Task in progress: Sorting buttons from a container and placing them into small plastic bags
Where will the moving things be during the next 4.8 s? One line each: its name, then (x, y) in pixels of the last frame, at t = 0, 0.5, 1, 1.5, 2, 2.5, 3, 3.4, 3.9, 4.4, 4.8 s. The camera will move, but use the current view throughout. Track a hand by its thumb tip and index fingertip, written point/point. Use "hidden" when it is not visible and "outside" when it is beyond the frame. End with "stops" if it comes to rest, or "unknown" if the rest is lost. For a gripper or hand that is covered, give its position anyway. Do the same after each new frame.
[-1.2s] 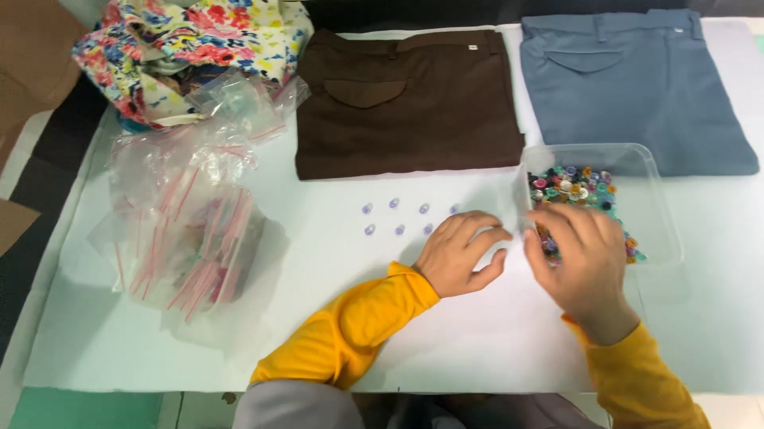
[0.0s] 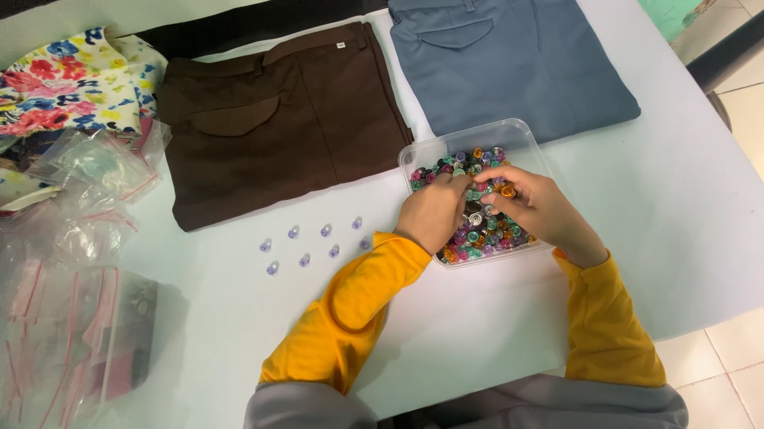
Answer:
small translucent purple button: hidden hidden hidden hidden hidden hidden hidden hidden (479, 200) (412, 198) (268, 259)
small translucent purple button: hidden hidden hidden hidden hidden hidden hidden hidden (493, 205) (469, 185) (316, 248)
left hand: (459, 199)/(467, 184) (459, 211)/(461, 196) (449, 213)/(453, 202) (456, 199)/(466, 185) (458, 194)/(464, 169) (453, 220)/(453, 209) (456, 208)/(473, 189) (463, 213)/(467, 221) (477, 206)/(480, 195) (417, 207)/(423, 184) (274, 270)/(268, 248)
right hand: (498, 201)/(481, 178) (504, 188)/(480, 180) (476, 226)/(472, 177) (477, 228)/(473, 212) (493, 193)/(482, 183) (492, 203)/(484, 200) (486, 203)/(485, 199) (495, 208)/(493, 205) (493, 213)/(495, 199) (467, 190)/(462, 183) (316, 253)/(302, 251)

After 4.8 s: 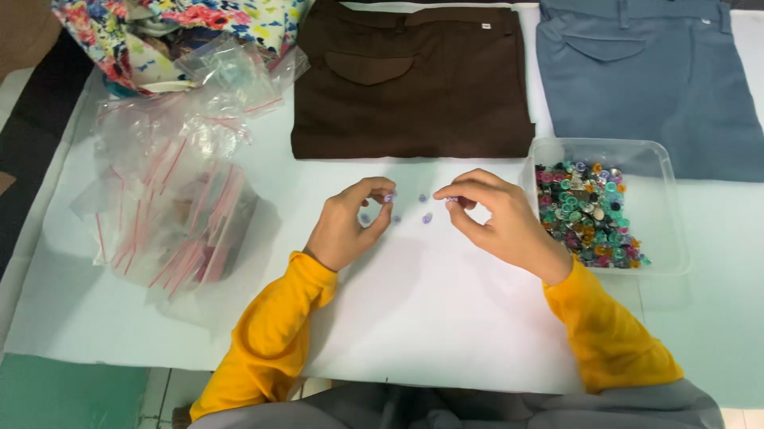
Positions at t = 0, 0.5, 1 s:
small translucent purple button: (389, 198) (332, 219) (336, 217)
small translucent purple button: (452, 199) (347, 192) (335, 191)
left hand: (390, 210)/(394, 188) (333, 225)/(331, 215) (335, 226)/(335, 212)
right hand: (450, 203)/(439, 198) (351, 196)/(347, 192) (336, 194)/(333, 191)

